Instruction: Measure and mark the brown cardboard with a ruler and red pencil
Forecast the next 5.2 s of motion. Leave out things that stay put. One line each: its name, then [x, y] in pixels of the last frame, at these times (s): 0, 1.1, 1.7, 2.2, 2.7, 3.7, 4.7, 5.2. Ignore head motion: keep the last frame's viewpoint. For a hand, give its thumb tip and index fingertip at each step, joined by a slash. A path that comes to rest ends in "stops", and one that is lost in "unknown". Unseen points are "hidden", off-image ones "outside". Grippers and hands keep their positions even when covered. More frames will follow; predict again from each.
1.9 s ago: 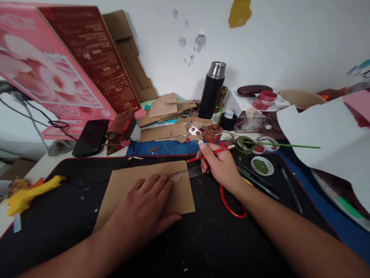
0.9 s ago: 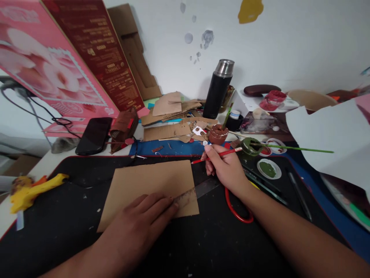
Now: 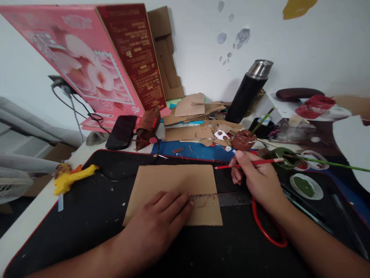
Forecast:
clear plastic ruler: [207, 201] [204, 192] [203, 193] [204, 194] [203, 193] [203, 201] stops
left hand: [180, 217]/[194, 206] [173, 215]/[191, 200] [174, 212]/[188, 201] [183, 222]/[191, 203] [184, 221]/[190, 202] [164, 206]/[188, 197] [170, 208]/[188, 198] [172, 206]/[189, 194]
right hand: [236, 149]/[231, 166] [233, 150]/[229, 167] [233, 150]/[229, 167] [232, 149]/[229, 166] [233, 149]/[229, 167] [232, 151]/[228, 168] [228, 154]/[224, 168] [229, 154]/[226, 168]

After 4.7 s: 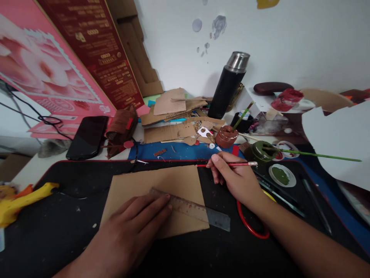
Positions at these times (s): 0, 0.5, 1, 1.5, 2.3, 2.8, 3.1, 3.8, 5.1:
clear plastic ruler: [188, 208] [189, 208] [187, 205] [184, 213] [190, 203] [187, 178] [189, 179] [192, 170] [192, 170]
red pencil: [227, 164] [227, 165] [227, 165] [227, 165] [231, 165] [234, 168] [231, 166] [227, 174] [228, 165]
left hand: [151, 222]/[172, 206] [154, 219]/[173, 202] [170, 217]/[179, 192] [171, 221]/[180, 197] [179, 198]/[185, 189] [191, 183]/[191, 181] [178, 202]/[181, 187] [183, 211]/[187, 184] [181, 210]/[186, 179]
right hand: [211, 154]/[208, 168] [212, 154]/[209, 169] [212, 154]/[209, 169] [212, 154]/[210, 168] [217, 152]/[212, 167] [219, 155]/[213, 170] [217, 154]/[212, 168] [212, 162]/[208, 179] [213, 153]/[209, 172]

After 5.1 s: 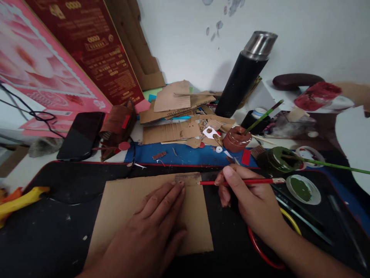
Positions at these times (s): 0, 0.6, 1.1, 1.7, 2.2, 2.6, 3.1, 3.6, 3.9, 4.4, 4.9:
clear plastic ruler: [195, 179] [196, 179] [195, 178] [195, 178] [194, 178] [194, 178] [195, 178] [195, 178] [194, 178] [193, 180] [191, 189]
red pencil: [241, 181] [240, 181] [235, 175] [233, 173] [231, 172] [232, 173] [236, 176] [231, 173] [229, 171] [234, 175] [243, 184]
left hand: [181, 226]/[188, 190] [182, 224]/[187, 190] [183, 223]/[187, 189] [181, 224]/[186, 188] [181, 224]/[187, 188] [181, 225]/[187, 188] [180, 223]/[188, 188] [181, 222]/[188, 187] [181, 222]/[189, 186] [185, 223]/[189, 189] [184, 225]/[191, 197]
right hand: [223, 165]/[216, 186] [222, 166]/[215, 186] [220, 160]/[212, 181] [217, 158]/[211, 179] [216, 156]/[209, 177] [217, 157]/[211, 179] [220, 160]/[212, 181] [217, 158]/[210, 179] [215, 155]/[209, 176] [220, 157]/[214, 176] [230, 167]/[221, 182]

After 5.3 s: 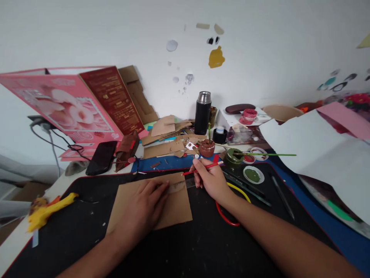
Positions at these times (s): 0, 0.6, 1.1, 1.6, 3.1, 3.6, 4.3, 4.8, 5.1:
brown cardboard sheet: [150, 202] [152, 204] [151, 204] [152, 204] [149, 193] [149, 186] stops
clear plastic ruler: [177, 187] [174, 192] [178, 204] [175, 199] [182, 199] [180, 199] [182, 206] stops
left hand: [166, 194]/[171, 185] [160, 196]/[163, 187] [149, 200]/[153, 199] [153, 193]/[162, 191] [161, 215]/[177, 204] [152, 214]/[173, 201] [153, 220]/[175, 207] [142, 226]/[164, 210] [140, 220]/[163, 206]
right hand: [193, 157]/[191, 171] [192, 157]/[192, 171] [191, 157]/[191, 171] [191, 159]/[191, 172] [188, 161]/[189, 173] [188, 162]/[188, 175] stops

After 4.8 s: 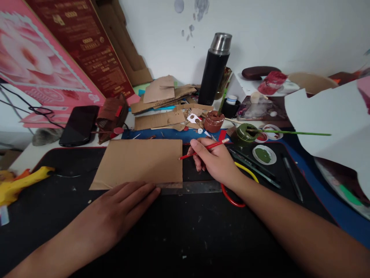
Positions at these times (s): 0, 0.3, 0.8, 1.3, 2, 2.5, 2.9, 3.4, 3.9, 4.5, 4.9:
brown cardboard sheet: [142, 163] [142, 163] [142, 163] [142, 163] [130, 167] stops
red pencil: [204, 149] [204, 149] [203, 149] [205, 149] [190, 155] [196, 153] [199, 154] [201, 156] [199, 156] [198, 158] [197, 159]
left hand: [134, 207]/[161, 192] [132, 201]/[159, 187] [135, 199]/[157, 184] [143, 198]/[159, 180] [135, 198]/[152, 182] [128, 204]/[149, 189] [133, 202]/[154, 186] [137, 204]/[155, 190] [137, 206]/[158, 193] [144, 203]/[160, 192] [146, 201]/[161, 192]
right hand: [190, 139]/[190, 155] [189, 140]/[189, 155] [189, 140]/[189, 154] [188, 143]/[184, 152] [177, 155]/[168, 152] [181, 148]/[175, 153] [185, 148]/[179, 155] [185, 149]/[179, 156] [183, 147]/[176, 159] [183, 148]/[176, 160] [181, 148]/[175, 162]

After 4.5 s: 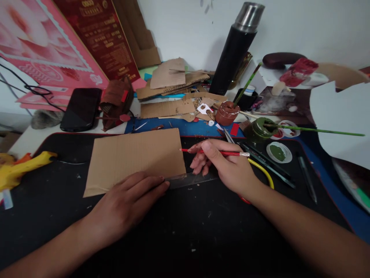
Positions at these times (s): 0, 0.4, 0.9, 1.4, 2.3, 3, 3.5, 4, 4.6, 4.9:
left hand: [152, 196]/[168, 185] [154, 193]/[170, 186] [159, 192]/[171, 187] [160, 192]/[170, 187] [162, 193]/[170, 189] [165, 216]/[170, 203] [165, 214]/[168, 205] stops
right hand: [199, 140]/[188, 153] [198, 140]/[187, 155] [201, 139]/[190, 152] [206, 135]/[199, 160] [207, 134]/[198, 157] [205, 134]/[198, 157] [205, 135]/[196, 158] [203, 134]/[195, 156] [202, 135]/[193, 156] [199, 135]/[192, 156]

